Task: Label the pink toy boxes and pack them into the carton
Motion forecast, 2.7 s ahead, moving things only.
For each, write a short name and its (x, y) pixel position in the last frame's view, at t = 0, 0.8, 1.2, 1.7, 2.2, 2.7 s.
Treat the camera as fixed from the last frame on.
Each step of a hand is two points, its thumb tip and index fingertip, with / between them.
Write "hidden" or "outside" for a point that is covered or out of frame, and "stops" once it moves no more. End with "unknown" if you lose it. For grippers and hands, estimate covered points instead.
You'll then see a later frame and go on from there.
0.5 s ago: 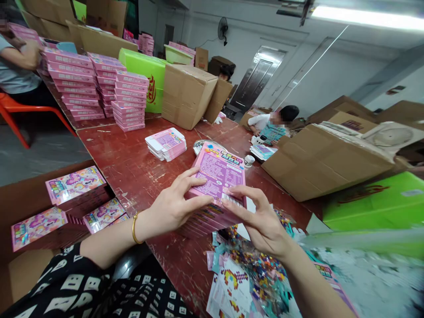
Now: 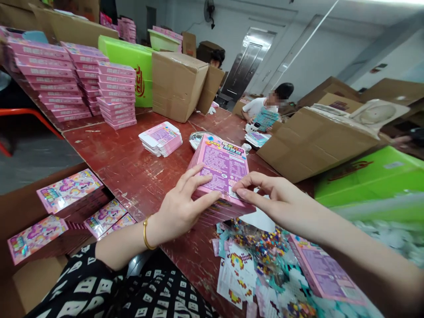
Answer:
left hand: (205, 199)/(218, 194) (223, 223)/(236, 218) (223, 218)/(234, 213) (220, 215)/(240, 210) (220, 216)/(239, 211) (219, 214)/(236, 207)
right hand: (233, 188)/(233, 195) (233, 204)/(249, 215) (246, 201)/(248, 211) (247, 200)/(245, 208) (240, 190)/(244, 201) (239, 194)/(241, 203)

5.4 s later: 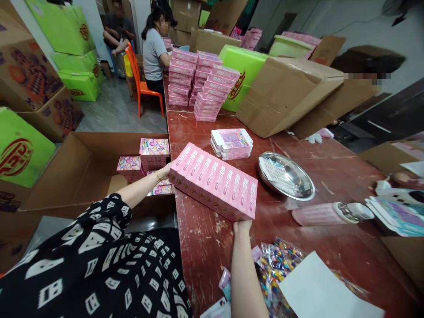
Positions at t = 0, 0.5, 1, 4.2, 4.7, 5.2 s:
stack of pink toy boxes: (214, 182) (304, 273) (228, 150) (129, 179) (128, 183) (126, 186)
left hand: (187, 157)/(189, 163) (239, 278)/(271, 236) (221, 219)/(209, 126) (117, 177)/(111, 171) unknown

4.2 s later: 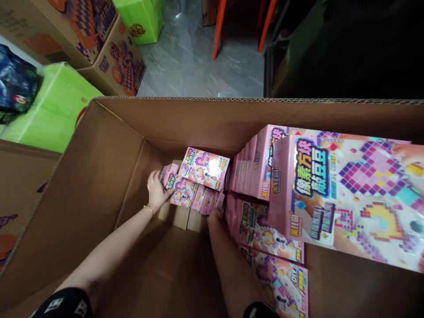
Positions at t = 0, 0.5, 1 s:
stack of pink toy boxes: (192, 195) (190, 200) (187, 204)

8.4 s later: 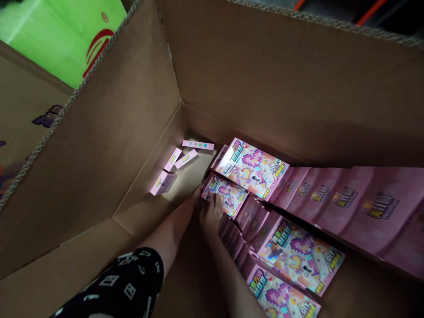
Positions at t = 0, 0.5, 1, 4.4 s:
pink toy box: (186, 160) (187, 160) hidden (201, 206)
right hand: (205, 209)/(211, 196) (204, 212)/(210, 195) (198, 210)/(199, 200) outside

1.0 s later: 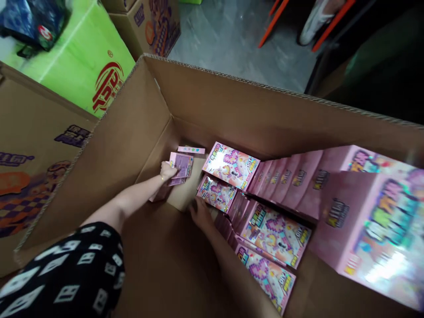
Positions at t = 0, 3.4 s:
right hand: (192, 203)/(193, 195) outside

